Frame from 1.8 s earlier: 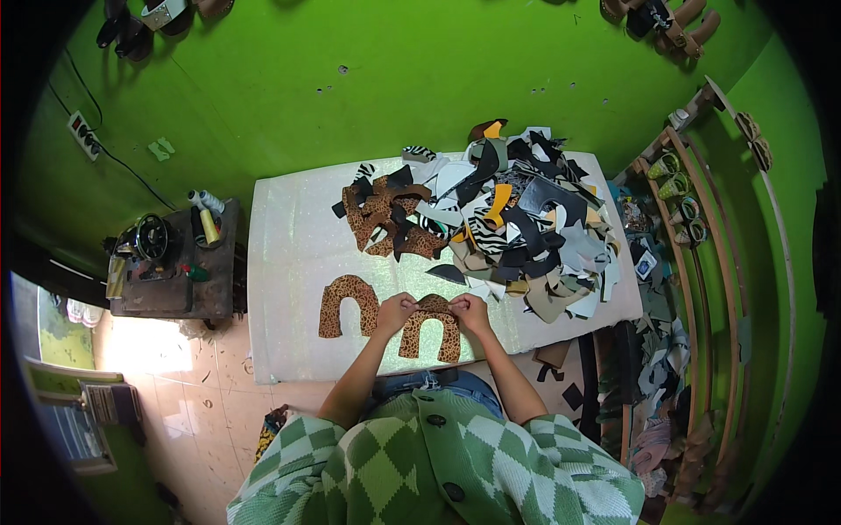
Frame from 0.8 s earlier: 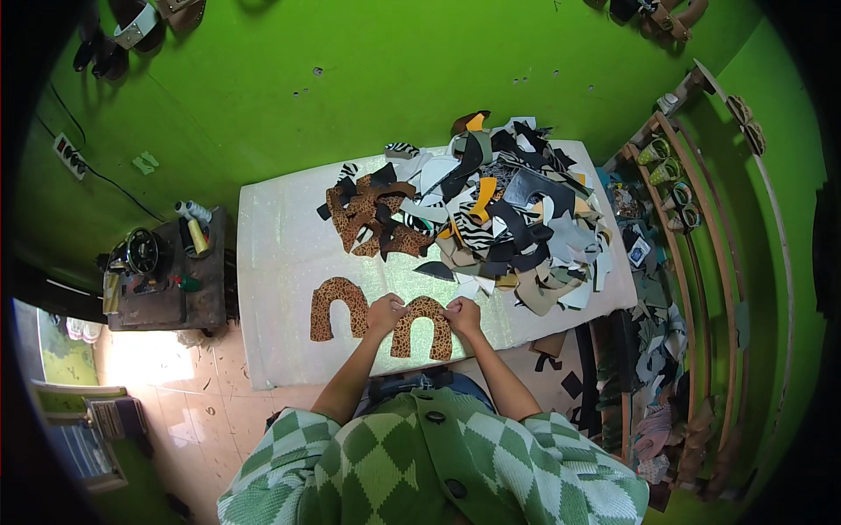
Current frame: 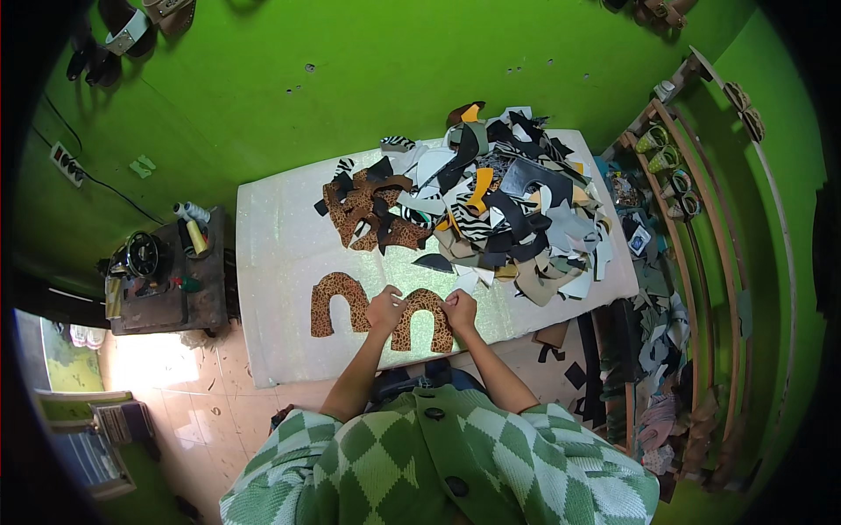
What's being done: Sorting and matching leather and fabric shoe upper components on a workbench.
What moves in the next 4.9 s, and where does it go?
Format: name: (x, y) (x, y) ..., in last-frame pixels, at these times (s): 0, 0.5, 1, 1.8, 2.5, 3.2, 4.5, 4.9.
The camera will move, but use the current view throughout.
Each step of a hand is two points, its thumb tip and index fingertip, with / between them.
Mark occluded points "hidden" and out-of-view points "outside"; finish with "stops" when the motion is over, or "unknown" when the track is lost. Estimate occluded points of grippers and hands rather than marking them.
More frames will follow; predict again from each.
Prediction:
leopard-print U-shaped upper: (423, 307) (423, 307) (423, 307) (423, 307) (423, 307) (423, 303) (345, 288) (346, 288)
small leopard-print half-moon piece: (423, 297) (423, 295) (423, 295) (423, 295) (423, 295) (421, 294) (338, 279) (338, 279)
left hand: (406, 304)/(399, 298) (405, 299)/(404, 295) (411, 326)/(417, 308) (405, 325)/(407, 303) (405, 323)/(406, 304) (410, 305)/(402, 304) (318, 292)/(317, 289) (319, 296)/(314, 289)
right hand: (439, 303)/(449, 302) (439, 305)/(439, 301) (431, 322)/(422, 304) (463, 322)/(450, 305) (461, 324)/(445, 305) (439, 303)/(447, 299) (360, 281)/(362, 279) (380, 277)/(379, 269)

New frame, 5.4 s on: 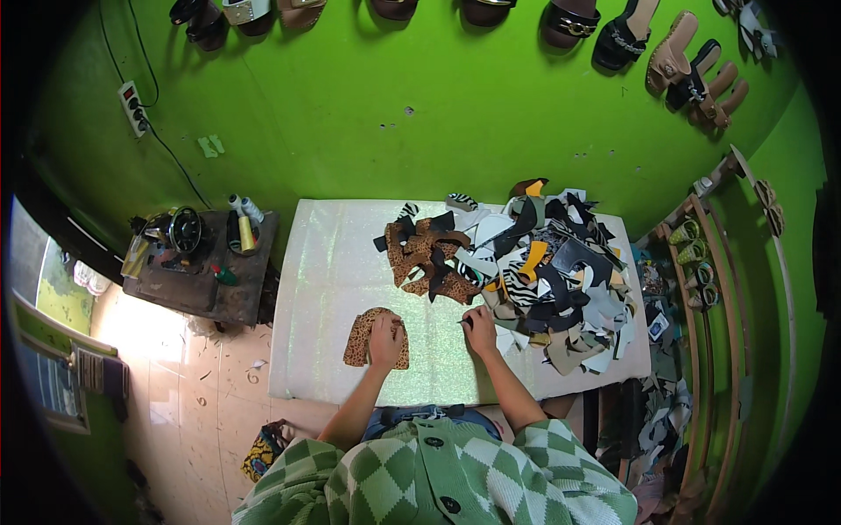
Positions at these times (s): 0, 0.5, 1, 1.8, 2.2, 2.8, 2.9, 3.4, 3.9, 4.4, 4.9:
leopard-print U-shaped upper: (456, 285) (456, 285) (451, 286) (451, 312) (448, 319) (448, 351) stops
left hand: (399, 329)/(397, 321) (425, 318)/(427, 307) (436, 282)/(437, 267) (445, 309)/(448, 308) (434, 321)/(432, 310) (425, 372)/(416, 364) (421, 370)/(413, 360) (429, 357)/(433, 347) (427, 352)/(429, 342) (430, 346)/(430, 336) (428, 342)/(425, 334)
right hand: (465, 326)/(468, 317) (470, 327)/(470, 325) (465, 330)/(463, 327) (460, 305)/(456, 303) (465, 320)/(463, 316) (475, 356)/(475, 346) (473, 360)/(472, 351) (466, 375)/(460, 355) (468, 334)/(471, 326) (462, 332)/(463, 327) (455, 329)/(451, 332)

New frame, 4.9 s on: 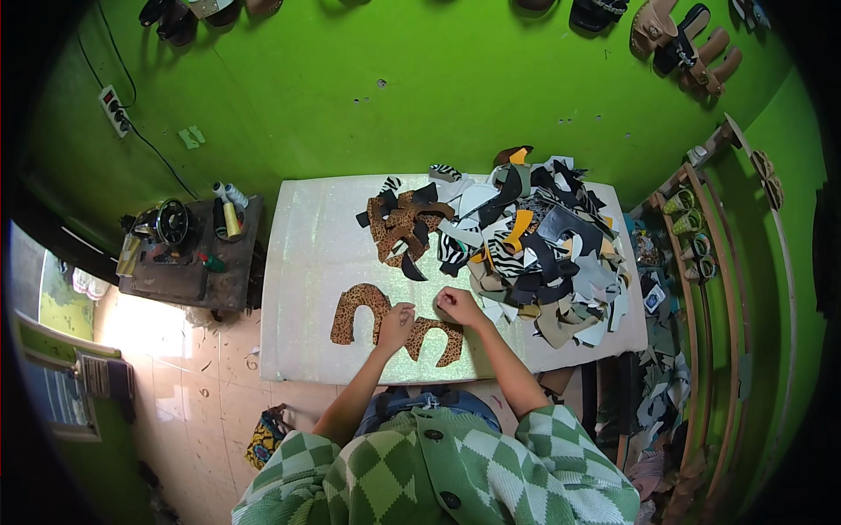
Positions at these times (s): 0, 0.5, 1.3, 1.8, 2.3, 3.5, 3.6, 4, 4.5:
left hand: (415, 317)/(412, 309) (432, 309)/(430, 299) (425, 319)/(420, 310) (425, 319)/(421, 310) (424, 319)/(420, 312) (426, 341)/(431, 325) (426, 341)/(431, 325) (427, 340)/(431, 323) (429, 342)/(437, 324)
right hand: (442, 302)/(438, 306) (448, 309)/(451, 308) (453, 328)/(459, 326) (453, 326)/(462, 328) (454, 327)/(465, 324) (452, 342)/(443, 325) (456, 342)/(448, 328) (468, 344)/(458, 329) (454, 338)/(447, 325)

